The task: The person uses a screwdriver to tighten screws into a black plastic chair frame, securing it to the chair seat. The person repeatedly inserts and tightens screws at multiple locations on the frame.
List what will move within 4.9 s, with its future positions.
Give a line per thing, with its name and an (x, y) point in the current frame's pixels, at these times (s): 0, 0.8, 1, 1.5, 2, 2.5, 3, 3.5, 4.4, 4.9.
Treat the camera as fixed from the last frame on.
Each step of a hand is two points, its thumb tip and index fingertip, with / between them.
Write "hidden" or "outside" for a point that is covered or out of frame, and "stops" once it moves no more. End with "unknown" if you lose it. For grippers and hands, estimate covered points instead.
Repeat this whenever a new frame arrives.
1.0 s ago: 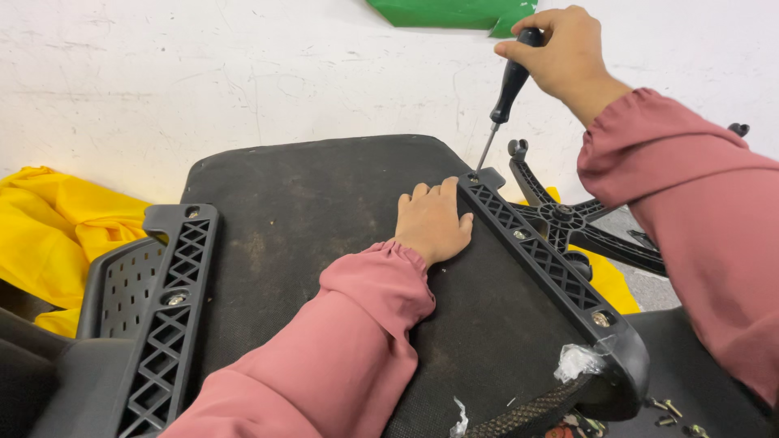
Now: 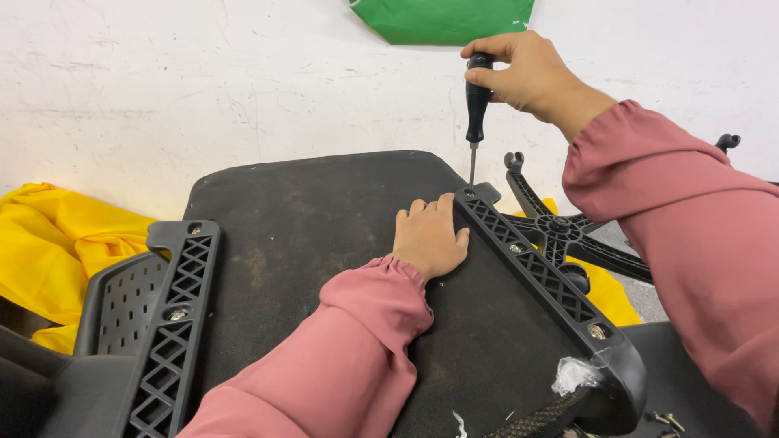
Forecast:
right hand: (473, 75)/(466, 56) (481, 79)/(474, 57) (468, 78)/(466, 58) (487, 69)/(484, 46) (477, 75)/(480, 53) (498, 60)/(493, 39) (491, 66)/(495, 47) (482, 67)/(479, 56) (470, 65)/(458, 52) (474, 75)/(466, 58)

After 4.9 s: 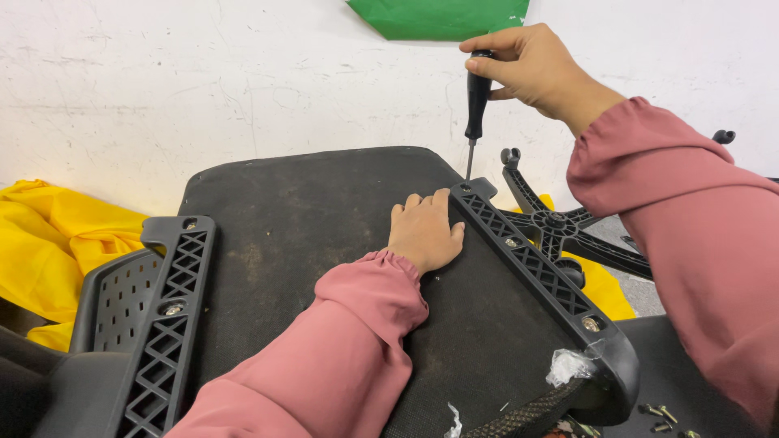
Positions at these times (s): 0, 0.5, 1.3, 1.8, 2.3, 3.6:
right hand: (471, 67)/(463, 50) (476, 55)/(471, 38) (470, 66)/(472, 47) (497, 54)/(495, 35) (461, 79)/(458, 52) (479, 70)/(469, 54)

